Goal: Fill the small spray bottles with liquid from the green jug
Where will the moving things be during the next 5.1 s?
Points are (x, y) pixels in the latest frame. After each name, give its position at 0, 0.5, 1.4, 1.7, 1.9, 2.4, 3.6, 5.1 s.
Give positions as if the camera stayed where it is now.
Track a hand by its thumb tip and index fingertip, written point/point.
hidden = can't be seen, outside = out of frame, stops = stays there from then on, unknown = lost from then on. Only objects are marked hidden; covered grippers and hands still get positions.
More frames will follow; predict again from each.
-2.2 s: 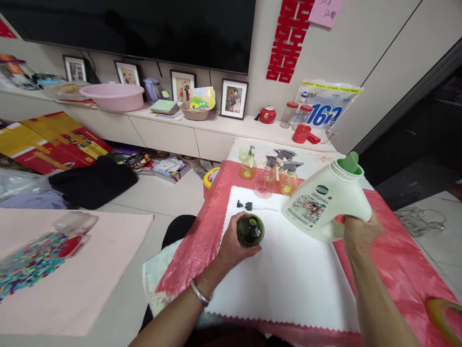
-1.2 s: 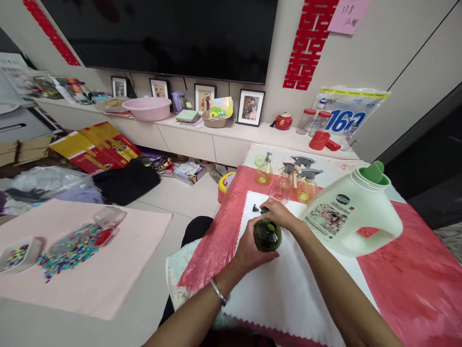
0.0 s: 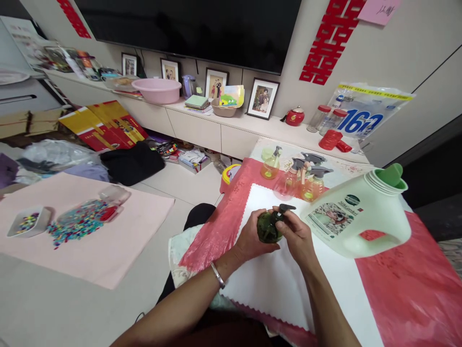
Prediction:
right hand: (278, 221)/(275, 209) (276, 224)/(274, 214) (274, 220)/(272, 211) (274, 223)/(274, 214) (276, 223)/(275, 213) (278, 224)/(274, 213) (269, 223)/(275, 215) (268, 223)/(272, 214)

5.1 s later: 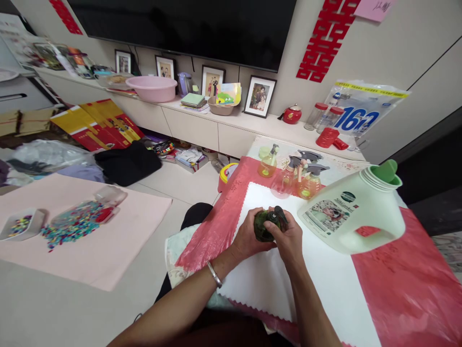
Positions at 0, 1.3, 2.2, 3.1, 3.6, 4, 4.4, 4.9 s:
dark green bottle: (264, 227) (411, 234) (405, 214) (405, 214) (405, 214) (405, 214) hidden hidden
black spray head with tube: (279, 215) (436, 232) (416, 208) (416, 208) (416, 208) (416, 208) hidden hidden
clear yellow bottle: (308, 186) (308, 186) (308, 186) (309, 187) (323, 160) (348, 117) (304, 249) (271, 232)
grey trigger spray head: (315, 169) (315, 169) (315, 169) (314, 169) (350, 143) (442, 78) (313, 206) (281, 203)
left hand: (277, 245)/(262, 210) (269, 241)/(274, 231) (268, 241)/(278, 233) (265, 243)/(277, 237) (266, 242)/(276, 236) (266, 240)/(273, 229) (279, 261)/(272, 217) (280, 256)/(269, 217)
right hand: (266, 222)/(270, 212) (399, 224)/(421, 227) (457, 220)/outside (315, 170)/(317, 167) unknown

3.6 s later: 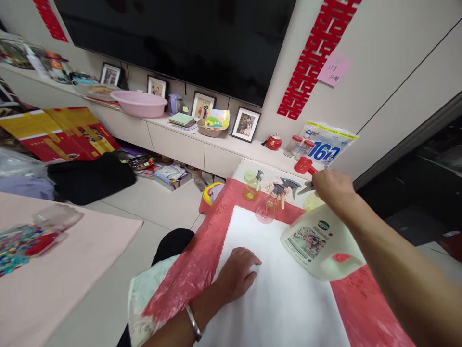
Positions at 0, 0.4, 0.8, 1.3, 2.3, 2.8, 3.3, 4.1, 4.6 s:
clear yellow bottle: (302, 191) (319, 160) (288, 281) (256, 262) (256, 261) (257, 262) (257, 261) (255, 264) (256, 265)
grey trigger spray head: (321, 180) (375, 148) (296, 237) (267, 233) (273, 239) (282, 236) (268, 236) (254, 235) (252, 236)
left hand: (251, 274)/(261, 267) (250, 271)/(257, 258) (265, 297)/(257, 245) (265, 290)/(254, 244) (264, 286)/(254, 245) (265, 288)/(254, 246) (263, 287)/(253, 245) (264, 292)/(258, 251) (264, 293)/(257, 250)

